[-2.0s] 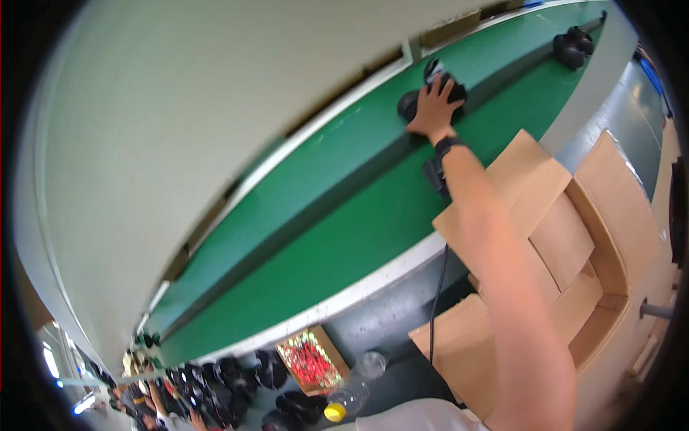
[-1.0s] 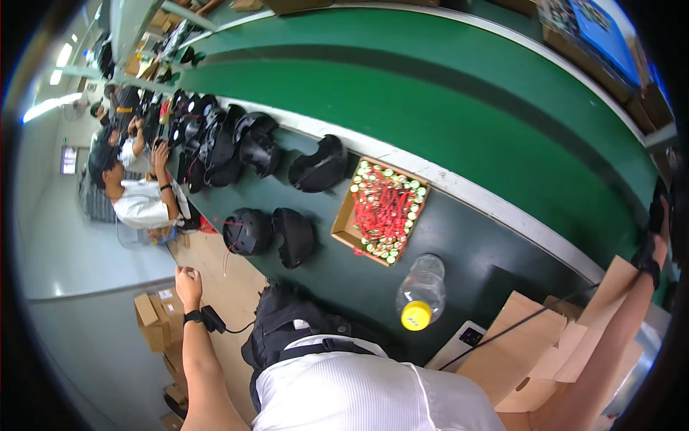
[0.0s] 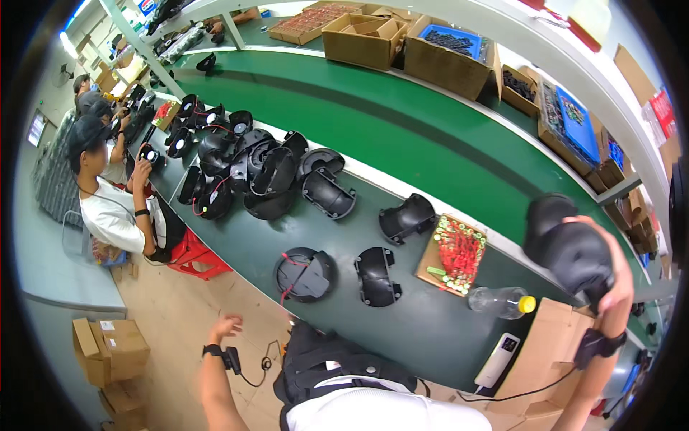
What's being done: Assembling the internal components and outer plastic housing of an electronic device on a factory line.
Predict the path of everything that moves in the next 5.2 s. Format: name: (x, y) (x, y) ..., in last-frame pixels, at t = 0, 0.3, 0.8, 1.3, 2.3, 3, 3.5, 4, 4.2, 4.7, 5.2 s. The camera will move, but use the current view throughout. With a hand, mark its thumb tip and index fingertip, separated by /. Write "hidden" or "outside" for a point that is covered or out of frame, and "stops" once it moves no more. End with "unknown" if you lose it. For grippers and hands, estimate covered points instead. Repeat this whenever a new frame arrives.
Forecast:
pair of black plastic shells: (566, 246) (359, 215) (338, 235) stops
round black housing with red wires: (305, 274) (305, 274) (305, 274) (305, 274) (305, 274) (298, 279) (305, 289) (304, 282) (304, 283) (306, 290) (309, 298)
left hand: (235, 326)/(237, 323) (252, 343)/(260, 337) (270, 331)/(266, 318) (288, 321)/(292, 319) (242, 289)/(245, 283) (294, 304)/(298, 296) (287, 310)/(288, 311) (292, 314)/(291, 309) (295, 312)/(291, 308) (285, 312)/(283, 311) (290, 320)/(287, 316)
right hand: (590, 296)/(564, 218) (364, 273)/(344, 217) (366, 327)/(396, 290) (393, 355)/(406, 342) (403, 332)/(419, 317) (276, 314)/(276, 309) (316, 295)/(315, 275) (301, 314)/(297, 303) (295, 315)/(295, 305) (295, 323)/(319, 276) (316, 303)/(318, 290)

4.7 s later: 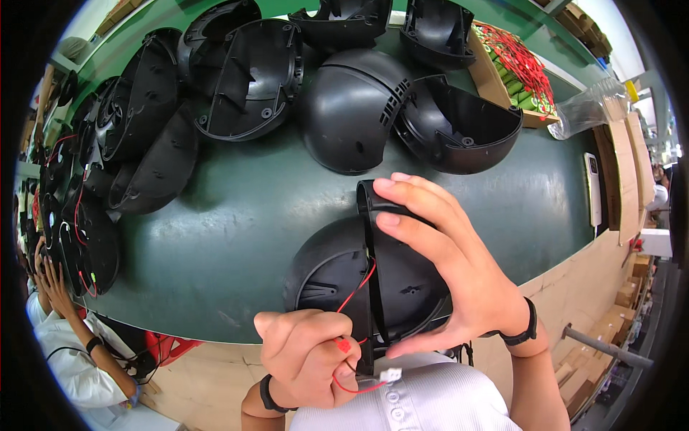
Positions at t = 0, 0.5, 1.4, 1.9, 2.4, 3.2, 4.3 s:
round black housing with red wires: (368, 275) (386, 285) (386, 300) (385, 287) (394, 283) (400, 287) (387, 258)
left hand: (351, 351)/(346, 353) (372, 355)/(367, 356) (402, 369)/(380, 381) (393, 372)/(381, 370) (417, 357)/(405, 360) (413, 362)/(401, 363) (382, 398)/(263, 351)
right hand: (394, 356)/(384, 213) (406, 282)/(396, 253) (392, 305)/(377, 279) (412, 298)/(404, 268) (421, 311)/(418, 281) (457, 228)/(449, 239) (475, 251)/(438, 183)

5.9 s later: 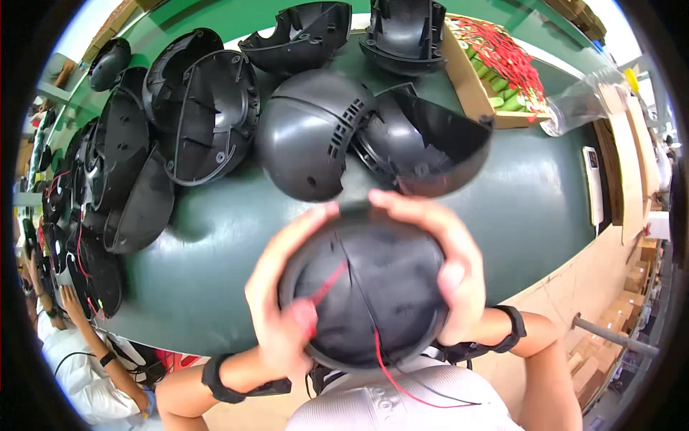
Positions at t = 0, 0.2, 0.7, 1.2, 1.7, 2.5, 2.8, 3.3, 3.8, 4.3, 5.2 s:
round black housing with red wires: (363, 289) (361, 300) (364, 315) (376, 329) (358, 355) (303, 313) (303, 317) (209, 272) (172, 176) outside outside
black half shell with speaker and wires: (99, 278) (99, 278) (99, 278) (99, 278) (99, 278) (99, 278) (99, 278) (99, 278) (99, 278) (99, 278) (130, 341)
left hand: (316, 315)/(324, 221) (271, 270)/(319, 216) (263, 297)/(324, 264) (230, 420)/(301, 212) outside/(252, 254) (295, 418)/(264, 231) (230, 388)/(248, 241) (131, 347)/(172, 236) outside/(85, 278) (177, 315)/(143, 322) (139, 334)/(129, 313)
right hand: (449, 276)/(401, 216) (519, 260)/(425, 233) (369, 409)/(358, 326) (391, 409)/(419, 378) (397, 427)/(445, 416) (351, 418)/(382, 255) (326, 424)/(354, 253) outside/(187, 233) (259, 333)/outside outside outside

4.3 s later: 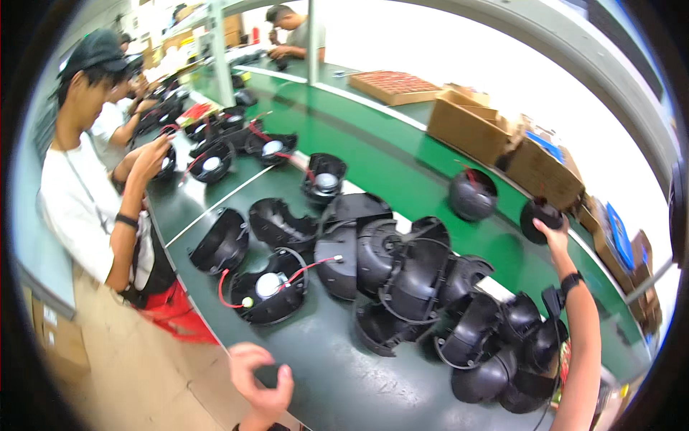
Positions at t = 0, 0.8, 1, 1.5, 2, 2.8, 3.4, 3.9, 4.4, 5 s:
round black housing with red wires: (540, 220) (543, 234) (543, 234) (543, 234) hidden hidden hidden hidden hidden hidden
black half shell with speaker and wires: (271, 287) (284, 375) outside outside outside outside outside outside outside outside
left hand: (295, 374)/(260, 349) (259, 359)/(251, 328) (290, 412)/(297, 374) outside/(448, 403) outside outside outside outside outside outside
right hand: (534, 223)/(555, 208) (593, 292)/(597, 263) (479, 418)/(488, 390) outside/(457, 421) outside outside outside/(484, 422) outside/(463, 423) outside outside

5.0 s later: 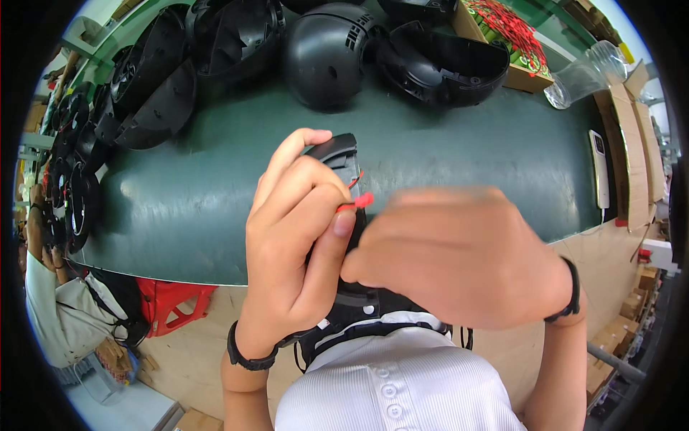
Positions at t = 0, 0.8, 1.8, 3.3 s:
black half shell with speaker and wires: (339, 221) (339, 227) (350, 217) (347, 203)
empty black half shell: (442, 67) (442, 67) (442, 67) (416, 223)
left hand: (342, 211)/(340, 217) (340, 199)/(336, 207) (338, 246)/(327, 228) (348, 261)/(325, 232)
right hand: (396, 288)/(368, 272) (400, 269)/(399, 264) (402, 227)/(414, 188) (447, 212)/(421, 150)

